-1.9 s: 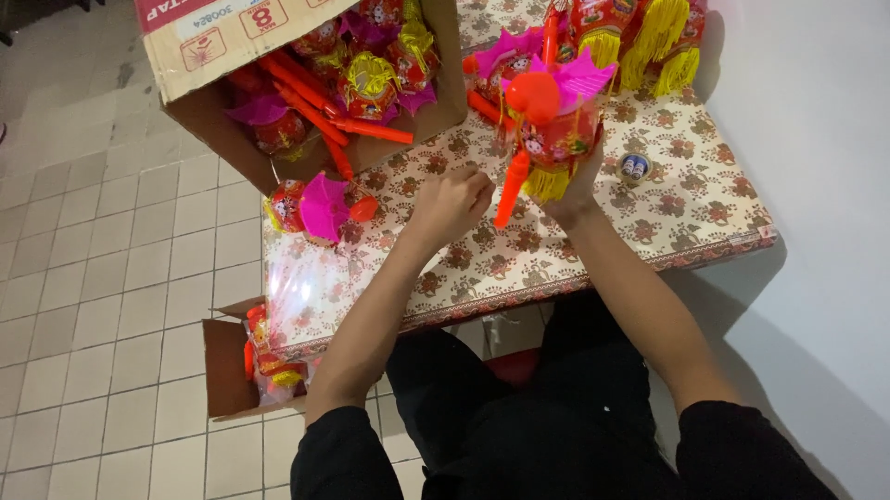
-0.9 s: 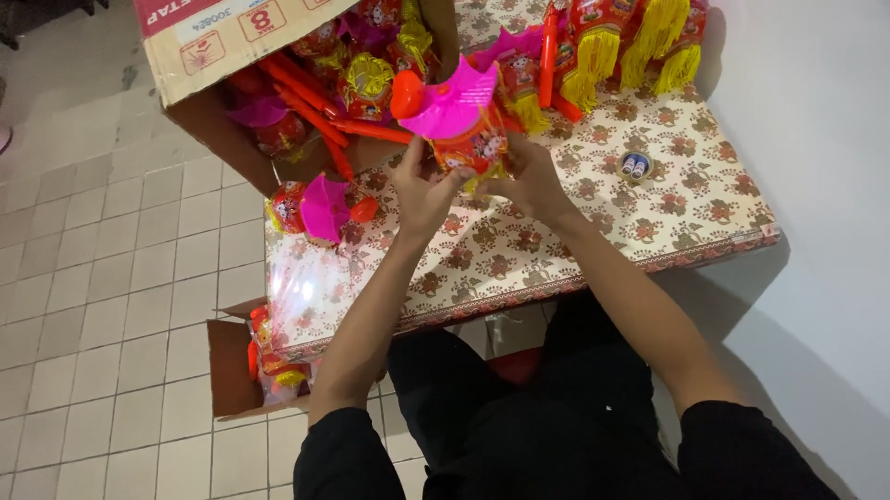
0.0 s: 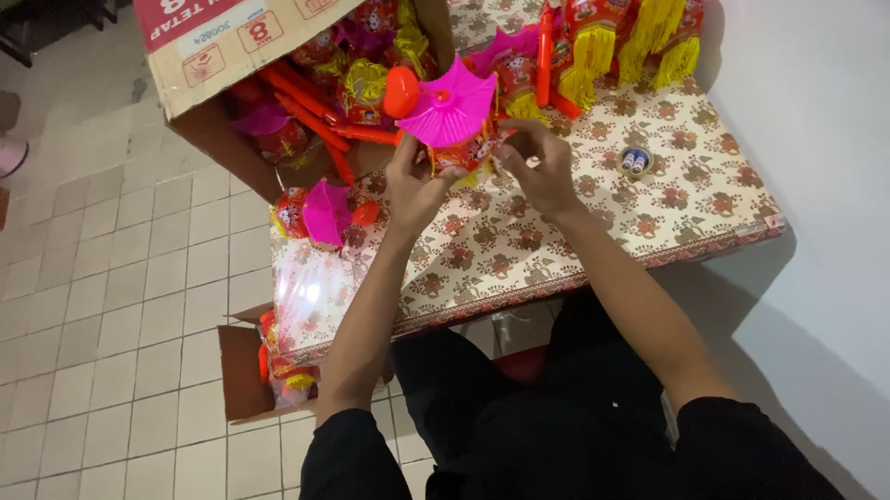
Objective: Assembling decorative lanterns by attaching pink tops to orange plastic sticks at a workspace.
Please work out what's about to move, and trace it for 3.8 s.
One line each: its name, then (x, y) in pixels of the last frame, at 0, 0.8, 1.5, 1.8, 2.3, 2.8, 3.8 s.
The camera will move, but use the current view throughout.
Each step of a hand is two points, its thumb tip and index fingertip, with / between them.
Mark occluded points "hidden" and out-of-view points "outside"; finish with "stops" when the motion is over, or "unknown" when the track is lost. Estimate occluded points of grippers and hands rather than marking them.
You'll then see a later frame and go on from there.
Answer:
red lantern with pink top and yellow tassel: (453, 122) (475, 133) (471, 136) (470, 135) (466, 131) (468, 129) (486, 140)
left hand: (467, 163)/(428, 112) (474, 170)/(446, 124) (447, 167)/(438, 125) (456, 167)/(440, 123) (474, 171)/(439, 121) (481, 171)/(442, 126) (475, 170)/(463, 133)
right hand: (497, 149)/(497, 129) (532, 123)/(521, 133) (515, 140)/(525, 110) (493, 157)/(499, 140) (495, 148)/(483, 136) (480, 161)/(490, 146) (510, 157)/(512, 155)

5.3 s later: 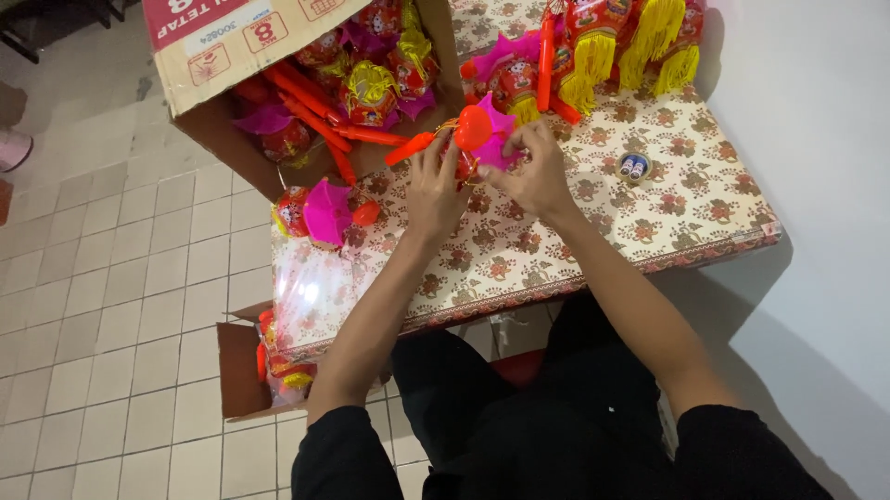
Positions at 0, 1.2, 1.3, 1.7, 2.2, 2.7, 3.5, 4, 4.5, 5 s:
red lantern with pink top and yellow tassel: (485, 142) (492, 174) (494, 180) (491, 189) (479, 169) (481, 169) (470, 156) (441, 175) (433, 165) (482, 112)
left hand: (472, 173)/(460, 133) (464, 195)/(478, 146) (473, 198)/(480, 145) (473, 206)/(483, 151) (476, 192)/(471, 141) (476, 194)/(471, 143) (482, 196)/(464, 156) (425, 194)/(435, 143) (404, 179)/(439, 133) (473, 126)/(462, 105)
right hand: (480, 168)/(507, 159) (505, 145)/(512, 139) (502, 150)/(510, 148) (506, 148)/(512, 153) (502, 159)/(499, 160) (507, 162)/(496, 145) (551, 132)/(530, 99) (458, 183)/(463, 132) (466, 191)/(457, 182) (529, 131)/(536, 102)

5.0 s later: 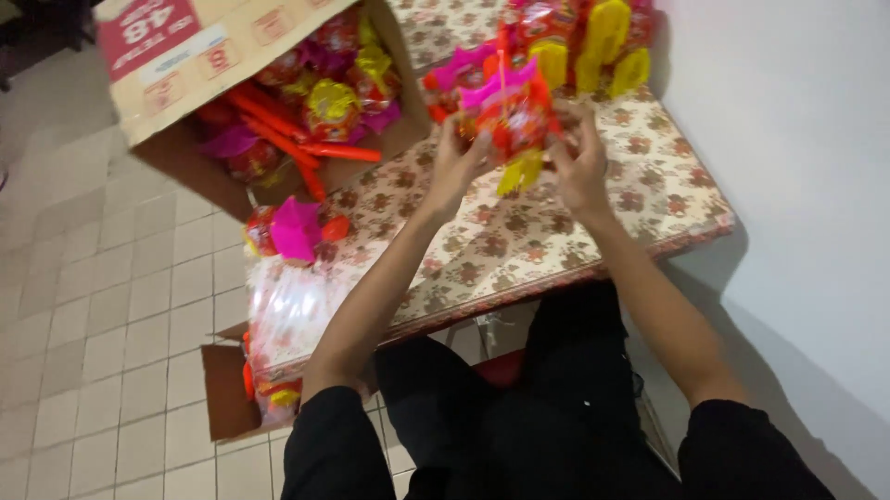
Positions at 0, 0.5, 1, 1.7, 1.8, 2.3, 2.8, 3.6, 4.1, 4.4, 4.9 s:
red lantern with pink top and yellow tassel: (510, 115) (534, 94) (512, 103) (690, 96) stops
red lantern with pink top and orange heart: (285, 231) (285, 231) (285, 231) (285, 231) (285, 231) (387, 195) (433, 228) (389, 189) stops
orange plastic handle tube: hidden hidden hidden hidden hidden hidden (465, 200) (502, 192) (505, 194) (512, 192) (515, 190)
left hand: (488, 128)/(477, 107) (510, 91)/(499, 93) (514, 110)/(502, 114) (436, 160)/(426, 166) (411, 163)/(402, 162) (389, 200)/(374, 183) (421, 225)/(422, 222) (494, 206)/(485, 187) (485, 207)/(480, 199) (491, 208)/(488, 197) (491, 203)/(487, 195)
right hand: (544, 136)/(553, 108) (556, 107)/(561, 88) (533, 138)/(532, 96) (617, 118)/(625, 96) (571, 134)/(573, 117) (420, 219)/(416, 194) (485, 189)/(481, 195) (511, 192)/(514, 198) (505, 196)/(519, 195) (501, 204)/(508, 186) (506, 203)/(511, 187)

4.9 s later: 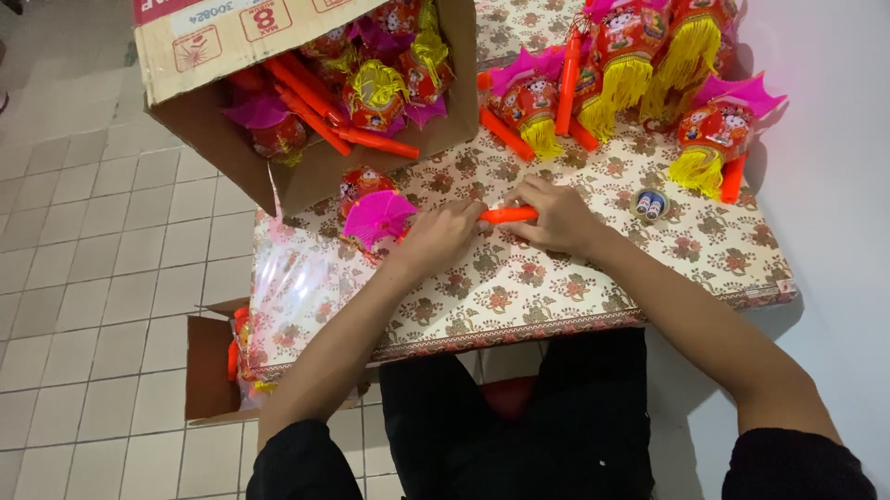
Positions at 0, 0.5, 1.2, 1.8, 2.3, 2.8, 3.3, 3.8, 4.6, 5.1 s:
orange plastic handle tube: (512, 214) (515, 214) (515, 220) (513, 217) (508, 213) (504, 209) (509, 217) (512, 221) (520, 241) (519, 240)
blue and white battery: (644, 204) (644, 204) (644, 204) (644, 204) (644, 204) (644, 204) (648, 204) (652, 204) (531, 241) hidden
blue and white battery: (655, 207) (655, 207) (655, 207) (655, 207) (655, 207) (655, 207) (659, 203) (663, 199) (533, 264) (536, 238)
left hand: (486, 228)/(481, 218) (486, 226)/(484, 216) (484, 231)/(479, 223) (483, 228)/(481, 218) (472, 224)/(472, 219) (507, 229)/(510, 193) (509, 231)/(518, 205) (511, 229)/(522, 215) (520, 251)/(533, 229) (520, 250)/(531, 230)
right hand: (501, 227)/(507, 210) (501, 224)/(506, 210) (504, 231)/(502, 214) (507, 228)/(505, 211) (497, 224)/(497, 204) (496, 222)/(502, 198) (605, 205)/(618, 176) (652, 198)/(662, 181) (521, 249)/(523, 230) (533, 240)/(555, 233)

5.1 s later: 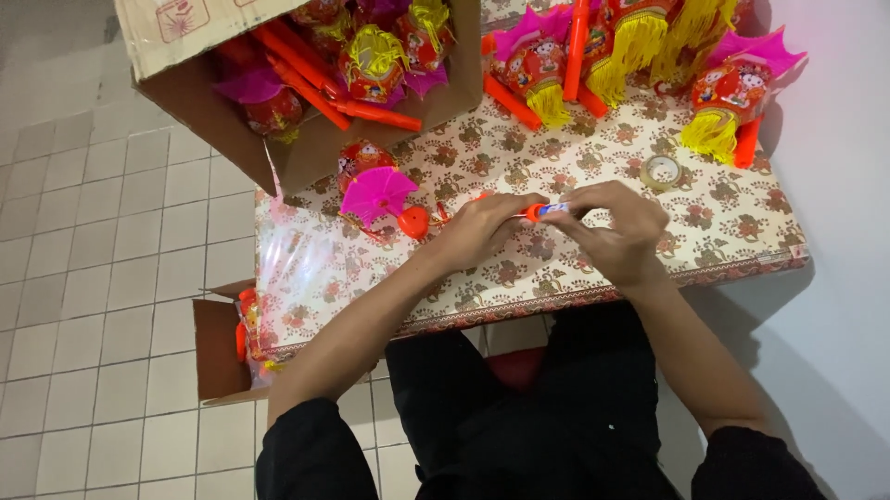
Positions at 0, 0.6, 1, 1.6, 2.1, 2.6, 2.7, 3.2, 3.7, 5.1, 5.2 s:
orange plastic handle tube: (531, 212) (494, 177) (539, 156) (510, 176) (519, 187) (519, 184) (519, 184) (519, 186) (520, 191) stops
left hand: (532, 223)/(543, 202) (493, 187)/(500, 160) (482, 217)/(480, 198) (490, 191)/(492, 174) (489, 196)/(489, 179) (486, 196)/(486, 177) (484, 196)/(485, 179) (488, 197)/(486, 181) (487, 205)/(492, 188) (489, 210)/(489, 193) (496, 212)/(493, 197)
right hand: (548, 212)/(571, 204) (495, 205)/(491, 172) (545, 174)/(533, 172) (511, 183)/(517, 164) (508, 198)/(511, 174) (505, 199)/(509, 172) (507, 197)/(509, 175) (507, 199)/(510, 178) (506, 204)/(504, 180) (506, 204)/(505, 188) (507, 198)/(502, 190)

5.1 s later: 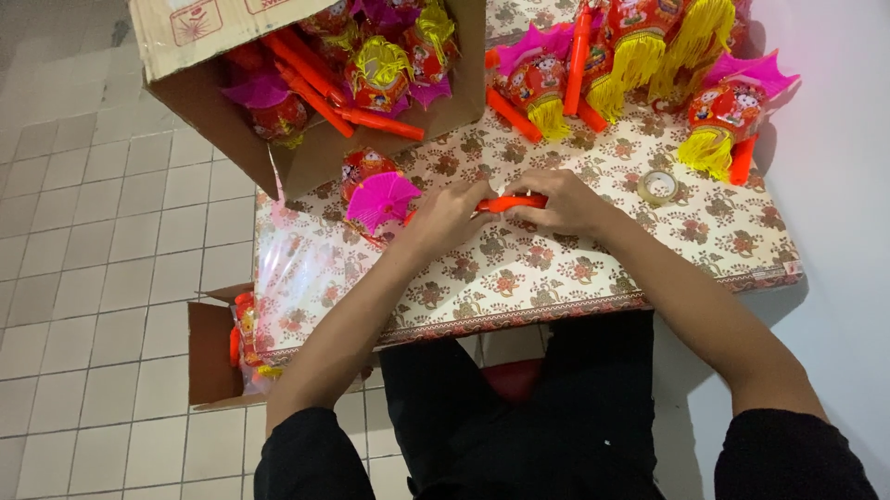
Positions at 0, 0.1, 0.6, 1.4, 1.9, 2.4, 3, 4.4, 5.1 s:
right hand: (506, 215)/(506, 199) (507, 208)/(502, 200) (507, 226)/(508, 200) (513, 207)/(512, 198) (511, 208)/(510, 215) (507, 203)/(515, 215) (503, 218)/(497, 192) (512, 194)/(516, 208) (510, 224)/(506, 196)

